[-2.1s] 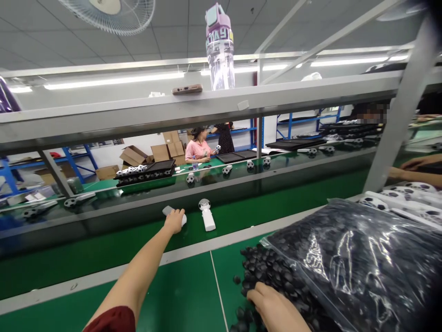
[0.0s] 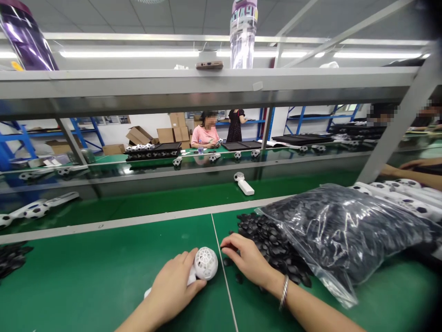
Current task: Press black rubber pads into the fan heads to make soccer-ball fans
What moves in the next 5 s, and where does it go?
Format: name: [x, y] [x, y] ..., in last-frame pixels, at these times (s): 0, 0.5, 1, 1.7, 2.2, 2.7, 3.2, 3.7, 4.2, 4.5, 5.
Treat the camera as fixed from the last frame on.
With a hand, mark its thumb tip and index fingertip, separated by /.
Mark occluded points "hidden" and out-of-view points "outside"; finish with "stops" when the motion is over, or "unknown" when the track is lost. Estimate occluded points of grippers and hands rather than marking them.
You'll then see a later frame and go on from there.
white handheld soccer-ball fan: [193, 270] [192, 269] [191, 271] [192, 270] [181, 278] [178, 276] [193, 279] [185, 272] [188, 267] [187, 268] [190, 272]
black rubber pad: [221, 247] [220, 252] [208, 275] [206, 274] [207, 272] [207, 278] [208, 284] [198, 276] [199, 276] [196, 279] [198, 285]
black rubber pad: hidden hidden hidden hidden hidden hidden hidden hidden [223, 255] [217, 264] [213, 281]
left hand: [200, 281]/[199, 252] [202, 278]/[199, 247] [206, 282]/[200, 248] [206, 277]/[202, 248] outside/[235, 323] [213, 304]/[224, 279] [201, 292]/[210, 254] [179, 279]/[204, 250] [187, 271]/[201, 248] [187, 275]/[203, 249] [206, 300]/[208, 255]
right hand: [224, 248]/[221, 251] [222, 251]/[223, 252] [211, 276]/[213, 275] [208, 275]/[207, 250] [208, 279]/[207, 248] [231, 253]/[227, 252] [236, 254]/[234, 255] [230, 253]/[228, 256] [225, 253]/[222, 253] [220, 264]/[218, 266] [215, 282]/[216, 282]

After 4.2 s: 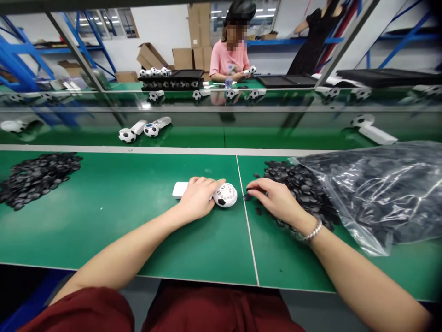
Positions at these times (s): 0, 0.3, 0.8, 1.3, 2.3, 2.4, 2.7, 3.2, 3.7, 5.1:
white handheld soccer-ball fan: [213, 194] [212, 195] [215, 197] [216, 196] [218, 192] [218, 191] [223, 189] [224, 192] stops
black rubber pad: [247, 191] [242, 197] [237, 208] [235, 209] [226, 210] [227, 210] [220, 210] [220, 213] [219, 214] hidden
black rubber pad: hidden hidden hidden hidden hidden hidden [248, 198] [246, 194] [238, 209] [234, 213]
left hand: [210, 196]/[225, 182] [211, 199]/[227, 183] [227, 219]/[232, 188] [235, 213]/[231, 190] [230, 218]/[234, 189] [231, 219]/[234, 189] [223, 215]/[236, 188] [220, 219]/[241, 199] [221, 219]/[241, 201] [234, 218]/[238, 202]
right hand: [250, 189]/[247, 189] [245, 197]/[242, 198] [238, 209]/[239, 209] [235, 209]/[240, 199] [247, 197]/[245, 196] [247, 199]/[244, 196] [249, 200]/[249, 199] [248, 197]/[246, 195] [242, 212]/[237, 213] [234, 214]/[240, 210]

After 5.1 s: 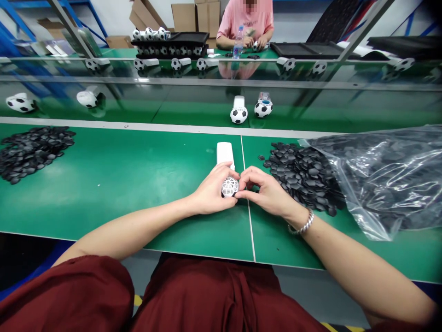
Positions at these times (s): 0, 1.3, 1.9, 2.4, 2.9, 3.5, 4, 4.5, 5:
white handheld soccer-ball fan: [227, 172] [231, 172] [237, 174] [238, 175] [239, 173] [242, 174] [234, 153] [218, 86] [248, 84]
white handheld soccer-ball fan: [88, 97] [88, 97] [88, 97] [88, 97] [88, 97] [88, 97] [88, 97] [88, 97] [184, 88]
black rubber pad: [235, 195] [227, 193] [220, 189] [220, 189] [220, 189] hidden hidden hidden hidden
black rubber pad: hidden [244, 175] [238, 179] [240, 180] [236, 188] [235, 188] [227, 172] hidden hidden
left hand: [234, 199]/[240, 183] [228, 201]/[235, 175] [229, 198]/[236, 173] [227, 196]/[237, 173] [233, 197]/[237, 172] [233, 192]/[236, 174] [228, 178]/[229, 160] [220, 106]/[212, 101] [186, 109]/[194, 106]
right hand: [235, 195]/[241, 192] [248, 178]/[243, 174] [246, 183]/[236, 181] [247, 181]/[239, 179] [238, 189]/[239, 189] [235, 187]/[238, 187] [246, 174]/[250, 173] [256, 176]/[258, 169] [259, 186]/[256, 188]

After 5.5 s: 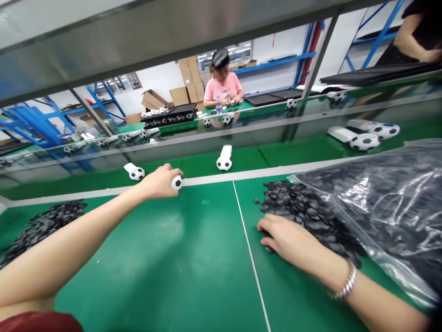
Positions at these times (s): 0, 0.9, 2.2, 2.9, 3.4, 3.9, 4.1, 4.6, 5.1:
white handheld soccer-ball fan: [174, 183] [217, 246] [216, 243] [214, 244] [221, 238] [220, 240] [215, 244] stops
black rubber pad: hidden [252, 223] [237, 238] [237, 242] [237, 244] [236, 239] stops
left hand: [175, 190]/[182, 176] [237, 247]/[223, 211] [236, 242]/[230, 213] [236, 243]/[233, 219] [236, 243]/[232, 244] [237, 242]/[233, 235] [234, 243]/[229, 213] stops
right hand: [267, 236]/[263, 236] [256, 225]/[254, 227] [241, 240]/[236, 220] [241, 244]/[240, 245] [243, 246]/[240, 247] [242, 244]/[239, 241] [241, 241]/[240, 239] [238, 240]/[239, 225] [243, 221]/[240, 212]

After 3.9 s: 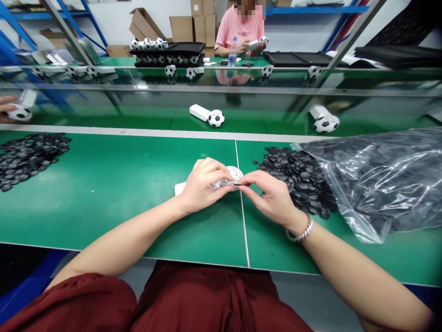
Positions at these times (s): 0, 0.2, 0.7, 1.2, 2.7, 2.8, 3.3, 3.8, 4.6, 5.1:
white handheld soccer-ball fan: [222, 181] [219, 182] [220, 180] [219, 182] [213, 174] [213, 174] [214, 173] [213, 173] [220, 172] [221, 172]
black rubber pad: [235, 184] [236, 186] [232, 186] [232, 187] [216, 186] [216, 185] [216, 185] [215, 185] hidden hidden
black rubber pad: hidden hidden hidden hidden [230, 190] [230, 189] [230, 189] [230, 189] [224, 193] [216, 191]
left hand: [236, 187]/[232, 181] [229, 190]/[230, 164] [234, 190]/[233, 165] [231, 191]/[231, 164] [232, 197]/[230, 170] [230, 195]/[230, 170] [232, 193]/[230, 171] [230, 193]/[231, 171] [232, 200]/[236, 174] [227, 196]/[236, 179]
right hand: [240, 188]/[238, 186] [239, 187]/[238, 185] [234, 187]/[238, 175] [242, 173]/[240, 166] [230, 191]/[233, 181] [230, 190]/[234, 177] [229, 190]/[231, 174] [228, 191]/[231, 174] [264, 165]/[261, 163] [252, 169]/[246, 168]

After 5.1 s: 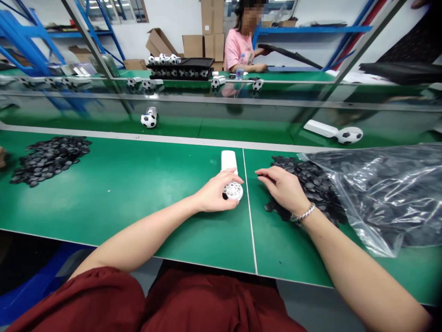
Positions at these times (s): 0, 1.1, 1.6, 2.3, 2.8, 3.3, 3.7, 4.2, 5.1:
white handheld soccer-ball fan: [231, 177] [233, 176] [233, 175] [233, 176] [232, 175] [238, 179] [238, 177] [239, 178] [244, 182]
black rubber pad: [258, 174] [243, 191] [239, 197] [238, 195] [236, 194] [233, 197] [230, 195] hidden hidden
black rubber pad: hidden hidden hidden hidden hidden hidden [262, 184] [250, 184] [236, 195]
right hand: [260, 176]/[254, 174] [249, 191]/[244, 191] [240, 198]/[241, 199] [237, 198]/[242, 183] [272, 172]/[272, 172] [273, 190]/[272, 191] [267, 185]/[261, 186] [255, 186]/[249, 185] [239, 195]/[237, 195]

